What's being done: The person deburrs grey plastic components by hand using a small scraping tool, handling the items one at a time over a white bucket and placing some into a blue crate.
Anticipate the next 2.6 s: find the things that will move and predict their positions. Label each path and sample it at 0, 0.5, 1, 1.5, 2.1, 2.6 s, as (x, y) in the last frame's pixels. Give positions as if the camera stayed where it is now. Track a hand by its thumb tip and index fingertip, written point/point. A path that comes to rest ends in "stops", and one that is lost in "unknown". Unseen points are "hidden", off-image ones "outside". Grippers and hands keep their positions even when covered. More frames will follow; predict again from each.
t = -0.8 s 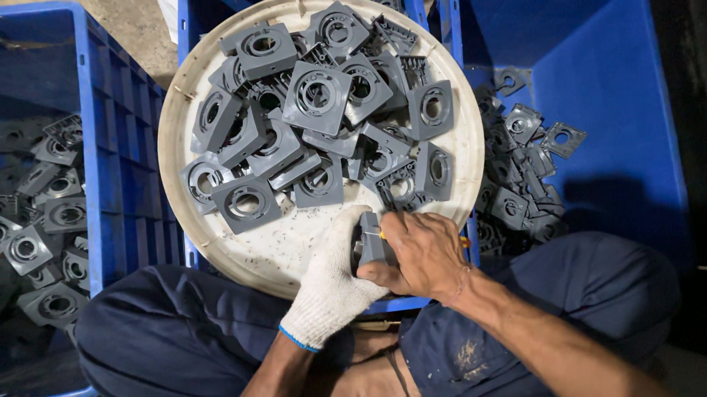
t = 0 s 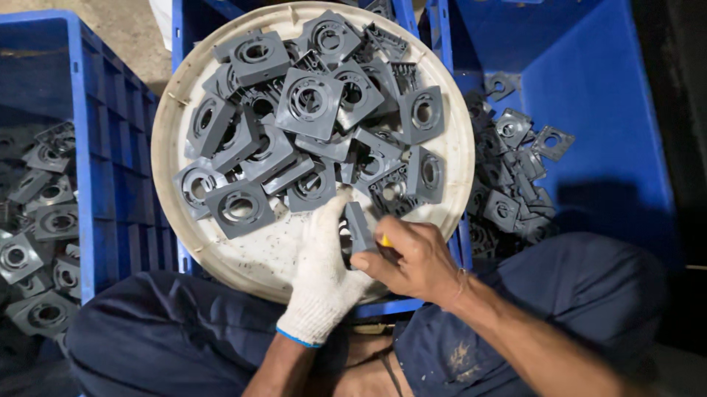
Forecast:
grey square plastic component: (355, 235) (334, 244) (358, 244) (350, 238) (350, 245) (367, 234)
yellow-handled scraping tool: (404, 248) (405, 271) (400, 228) (385, 269) (381, 281) (416, 253)
left hand: (373, 257)/(344, 192) (328, 255)/(334, 201) (395, 297)/(367, 205) (388, 294)/(355, 195) (386, 311)/(360, 204) (351, 233)/(349, 197)
right hand: (360, 260)/(386, 247) (368, 290)/(374, 247) (382, 224)/(378, 216) (390, 274)/(372, 259) (372, 276)/(369, 269) (397, 221)/(396, 234)

